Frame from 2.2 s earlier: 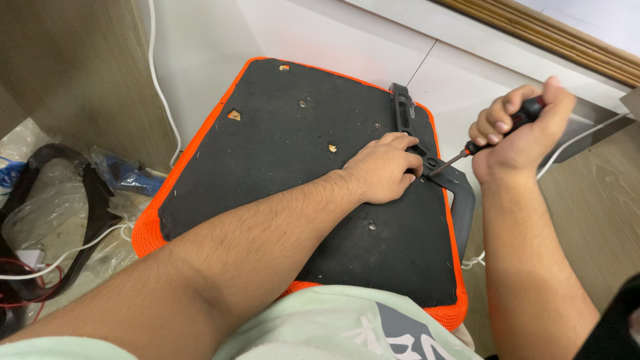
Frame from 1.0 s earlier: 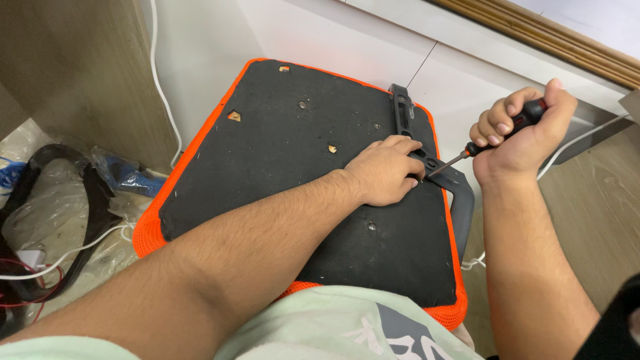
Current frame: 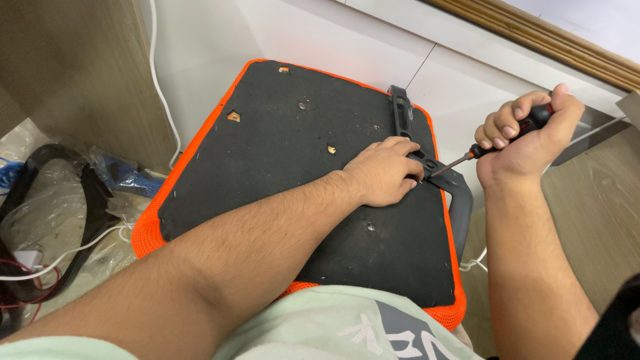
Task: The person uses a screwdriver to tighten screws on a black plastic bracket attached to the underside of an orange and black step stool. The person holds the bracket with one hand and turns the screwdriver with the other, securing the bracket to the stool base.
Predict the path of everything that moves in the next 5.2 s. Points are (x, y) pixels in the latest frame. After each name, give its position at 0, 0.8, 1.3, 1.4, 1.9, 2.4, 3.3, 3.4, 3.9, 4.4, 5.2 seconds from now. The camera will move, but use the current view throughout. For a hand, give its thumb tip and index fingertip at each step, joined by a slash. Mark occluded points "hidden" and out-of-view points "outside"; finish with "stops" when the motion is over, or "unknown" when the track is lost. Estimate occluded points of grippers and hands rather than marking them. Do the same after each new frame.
black and red screwdriver: (494, 141) (482, 145) (482, 144) (483, 145) (483, 144) (483, 143) (495, 137) (483, 143) (483, 143) (484, 144) (511, 126)
right hand: (564, 93)/(523, 119) (550, 93)/(510, 124) (549, 93)/(509, 123) (552, 93)/(512, 124) (552, 92)/(511, 124) (553, 92)/(511, 122) (569, 87)/(521, 122) (554, 94)/(509, 127) (553, 99)/(511, 128) (557, 96)/(511, 124) (589, 81)/(541, 115)

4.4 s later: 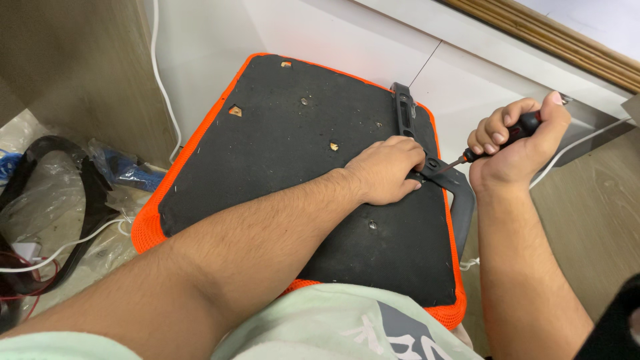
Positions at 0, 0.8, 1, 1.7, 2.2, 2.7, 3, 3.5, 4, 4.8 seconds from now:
black and red screwdriver: (487, 145) (515, 127) (497, 133) (485, 136) (491, 137) (468, 135) (465, 125) (440, 116) stops
left hand: (418, 186)/(417, 168) (420, 188)/(419, 169) (420, 187)/(419, 169) (419, 189)/(418, 169) (419, 187)/(421, 159) (414, 181)/(413, 142) (413, 140)/(412, 118) (436, 164)/(431, 102) (436, 163)/(454, 99) (458, 194)/(456, 151)
right hand: (562, 97)/(515, 125) (595, 83)/(545, 116) (572, 85)/(525, 112) (543, 87)/(509, 114) (556, 88)/(517, 114) (511, 81)/(479, 112) (448, 105)/(440, 118) (423, 144)/(433, 105) (411, 132)/(459, 82) (412, 134)/(457, 98)

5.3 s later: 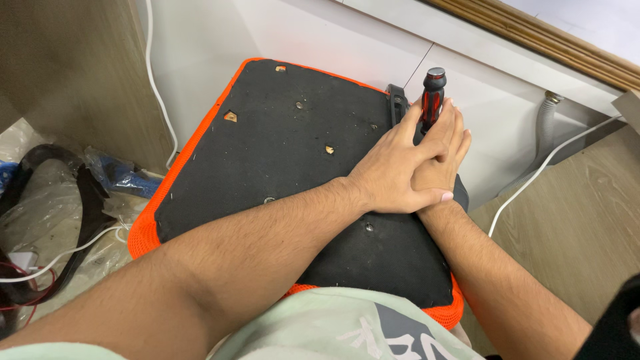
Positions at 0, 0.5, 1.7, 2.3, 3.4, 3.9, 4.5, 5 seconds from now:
black and red screwdriver: (430, 116) (432, 120) (471, 139) (476, 144) stops
left hand: (446, 199)/(447, 154) (430, 181)/(418, 147) (405, 189)/(410, 160) stops
right hand: (397, 138)/(432, 102) (404, 139)/(430, 106) (515, 92)/(495, 110) (540, 108)/(517, 98) (531, 92)/(508, 110) (517, 102)/(498, 111) (528, 96)/(497, 115) (528, 99)/(500, 117)

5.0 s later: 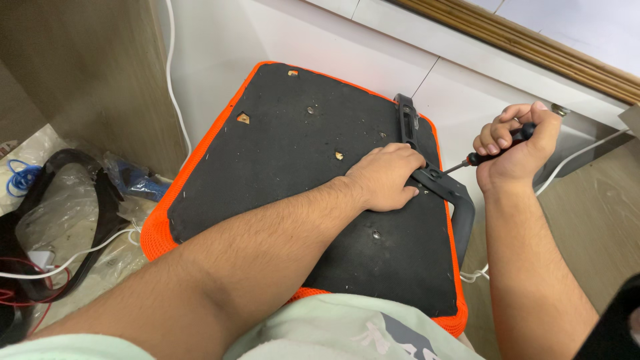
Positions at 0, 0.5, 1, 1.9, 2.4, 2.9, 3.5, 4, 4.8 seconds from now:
left hand: (415, 192)/(421, 165) (416, 193)/(421, 163) (418, 192)/(423, 163) (414, 188)/(419, 158) (414, 188)/(411, 169) (414, 184)/(409, 169) (417, 186)/(410, 173) stops
right hand: (540, 106)/(511, 123) (545, 107)/(524, 115) (560, 116)/(541, 125) (551, 110)/(529, 124) (571, 112)/(529, 126) (558, 110)/(518, 122) (555, 111)/(520, 114) (556, 97)/(527, 116) (545, 95)/(529, 112)

